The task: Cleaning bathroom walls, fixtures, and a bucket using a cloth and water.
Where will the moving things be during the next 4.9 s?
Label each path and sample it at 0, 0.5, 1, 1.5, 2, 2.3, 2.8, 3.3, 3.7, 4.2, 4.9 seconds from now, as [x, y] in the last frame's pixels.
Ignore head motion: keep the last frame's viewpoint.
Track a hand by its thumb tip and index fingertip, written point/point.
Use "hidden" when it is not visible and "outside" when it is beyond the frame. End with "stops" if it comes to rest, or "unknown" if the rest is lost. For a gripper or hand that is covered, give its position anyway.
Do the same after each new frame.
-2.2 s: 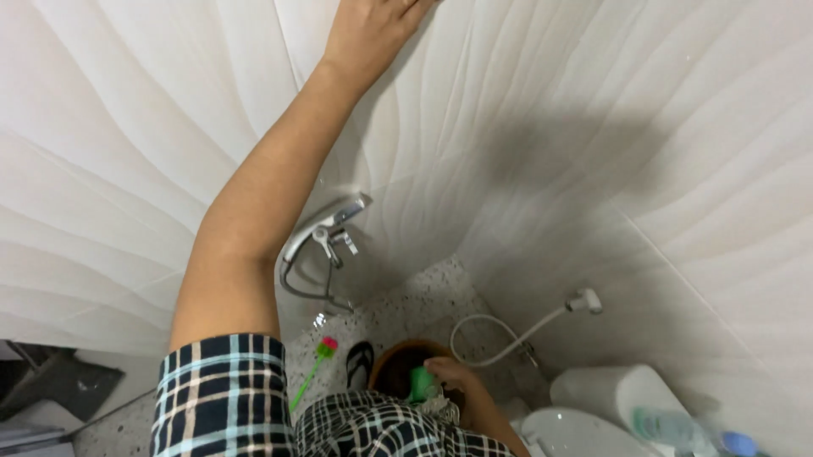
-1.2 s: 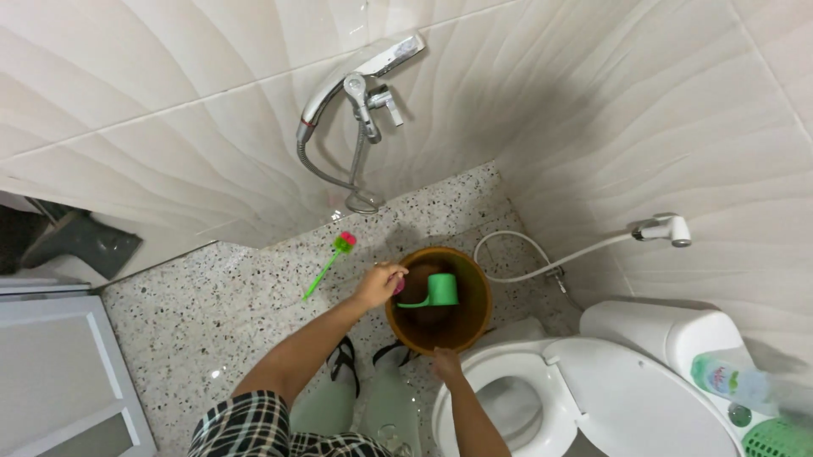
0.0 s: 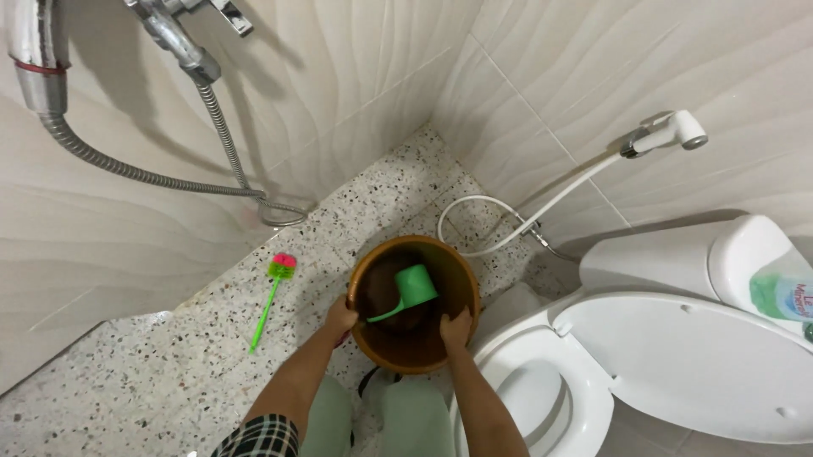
magenta cloth: [343, 338] [333, 336] [329, 346] [311, 372] [259, 389] [254, 395] [341, 290] [334, 83] hidden hidden hidden
orange-brown plastic bucket: [413, 305] [403, 308] [393, 319] [366, 338] [316, 349] [308, 352] [293, 285] stops
left hand: [357, 312]/[349, 294] [348, 311]/[351, 300] [339, 320]/[342, 317] [315, 343]/[317, 339] [263, 362]/[269, 367] [253, 368]/[254, 359] [336, 282]/[321, 269] [312, 65]/[313, 45] outside outside outside
right hand: [446, 315]/[469, 306] [463, 305]/[476, 299] [451, 313]/[462, 308] [429, 314]/[443, 307] [379, 323]/[391, 315] [365, 322]/[377, 317] [337, 284]/[355, 268] [350, 42]/[340, 37] unknown

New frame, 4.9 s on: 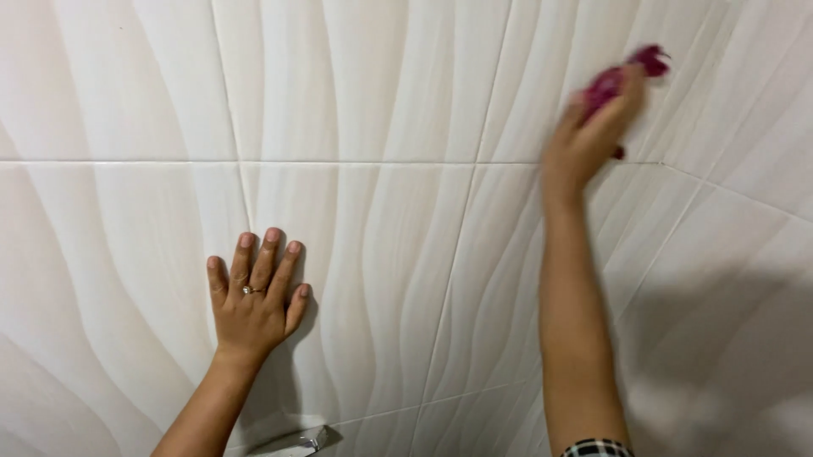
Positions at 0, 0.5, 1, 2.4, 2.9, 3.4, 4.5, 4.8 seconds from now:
magenta cloth: [617, 84] [655, 90] [449, 143] [578, 243] [399, 354] [441, 243] [588, 236] [490, 320]
left hand: [302, 280]/[294, 238] [308, 279]/[297, 238] [301, 284]/[292, 241] [299, 285]/[284, 241] [295, 290]/[280, 245] [290, 296]/[276, 254] [294, 285]/[279, 240] [294, 285]/[279, 241]
right hand: [574, 100]/[616, 79] [593, 122]/[645, 86] [447, 187]/[458, 152] [530, 268]/[562, 244] [398, 360]/[382, 353] [412, 282]/[431, 250] [558, 247]/[596, 232] [468, 321]/[510, 307]

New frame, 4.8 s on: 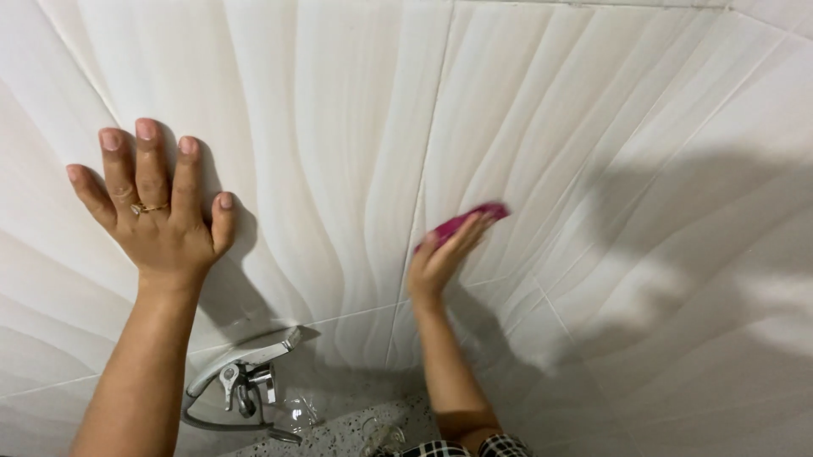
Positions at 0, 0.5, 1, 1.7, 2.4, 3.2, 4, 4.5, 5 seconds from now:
magenta cloth: [462, 225] [554, 163] [560, 177] [515, 265] [550, 225] [498, 210] [393, 162] outside outside
left hand: [221, 190]/[187, 133] [219, 191]/[191, 130] [225, 189]/[192, 131] [226, 196]/[194, 141] [220, 197]/[189, 139] [222, 197]/[188, 136] [234, 186]/[204, 128] [233, 179]/[202, 122] [233, 176]/[203, 117]
right hand: [438, 226]/[486, 210] [530, 169]/[579, 159] [538, 174]/[582, 166] [508, 257]/[537, 253] [519, 236]/[553, 220] [470, 229]/[502, 211] [385, 186]/[374, 155] [388, 22]/outside outside

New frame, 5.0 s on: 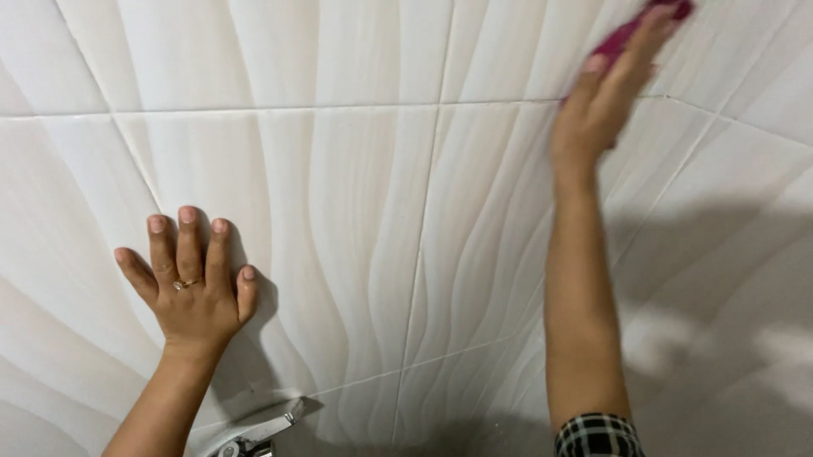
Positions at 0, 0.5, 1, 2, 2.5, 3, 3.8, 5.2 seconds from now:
magenta cloth: [626, 41] [601, 99] [419, 225] [329, 338] [501, 241] [617, 109] [379, 72] [376, 281]
left hand: [243, 266]/[220, 217] [244, 265]/[219, 216] [249, 269]/[223, 219] [238, 278]/[208, 229] [227, 275]/[195, 228] [229, 273]/[204, 225] [243, 274]/[219, 224] [246, 270]/[219, 223]
right hand: [579, 75]/[633, 34] [550, 140]/[594, 97] [404, 251]/[419, 220] [316, 356]/[318, 335] [475, 257]/[514, 236] [565, 124]/[611, 91] [361, 125]/[371, 61] [363, 302]/[357, 278]

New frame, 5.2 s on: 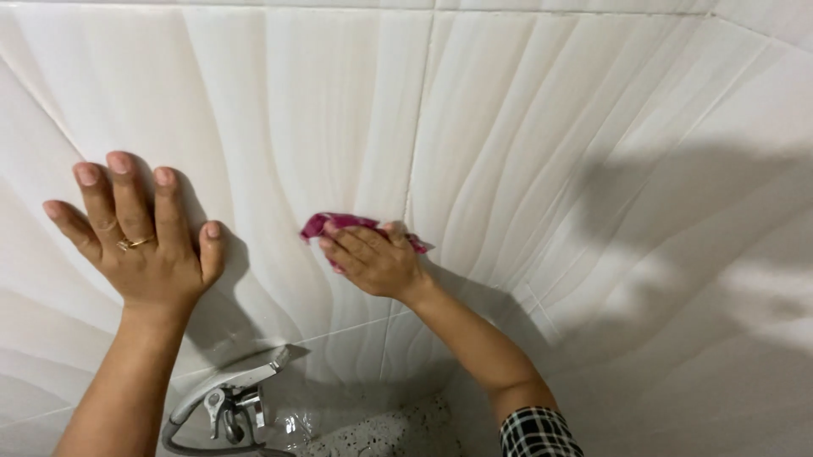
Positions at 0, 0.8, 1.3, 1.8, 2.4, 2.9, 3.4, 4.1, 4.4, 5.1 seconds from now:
magenta cloth: [352, 231] [476, 229] [407, 288] [427, 287] [419, 303] [452, 303] [509, 223] [473, 156] [528, 100] [541, 20]
left hand: [202, 222]/[160, 167] [207, 233]/[164, 179] [204, 233]/[163, 179] [216, 235]/[174, 185] [215, 231]/[170, 181] [208, 230]/[162, 180] [206, 236]/[160, 188] [190, 237]/[146, 181] stops
right hand: [339, 253]/[330, 229] [449, 252]/[477, 233] [392, 294]/[431, 279] [422, 283]/[465, 276] [424, 293]/[459, 290] [466, 289]/[487, 295] [485, 237]/[522, 217] [436, 192]/[474, 154] [483, 149]/[519, 103] [505, 57]/[553, 4]

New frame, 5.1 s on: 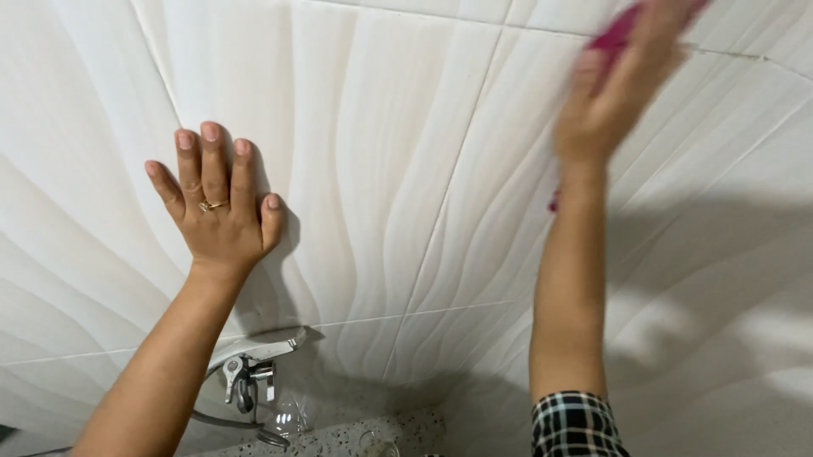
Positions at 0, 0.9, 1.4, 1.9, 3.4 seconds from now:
magenta cloth: [622, 36] [579, 195] [607, 221] [608, 16] [274, 292]
left hand: [269, 192]/[242, 137] [268, 191]/[239, 138] [271, 195]/[243, 139] [266, 194]/[235, 139] [203, 297]/[255, 256]
right hand: [579, 68]/[637, 21] [547, 211]/[591, 196] [575, 224]/[618, 216] [545, 69]/[596, 10] [300, 261]/[275, 236]

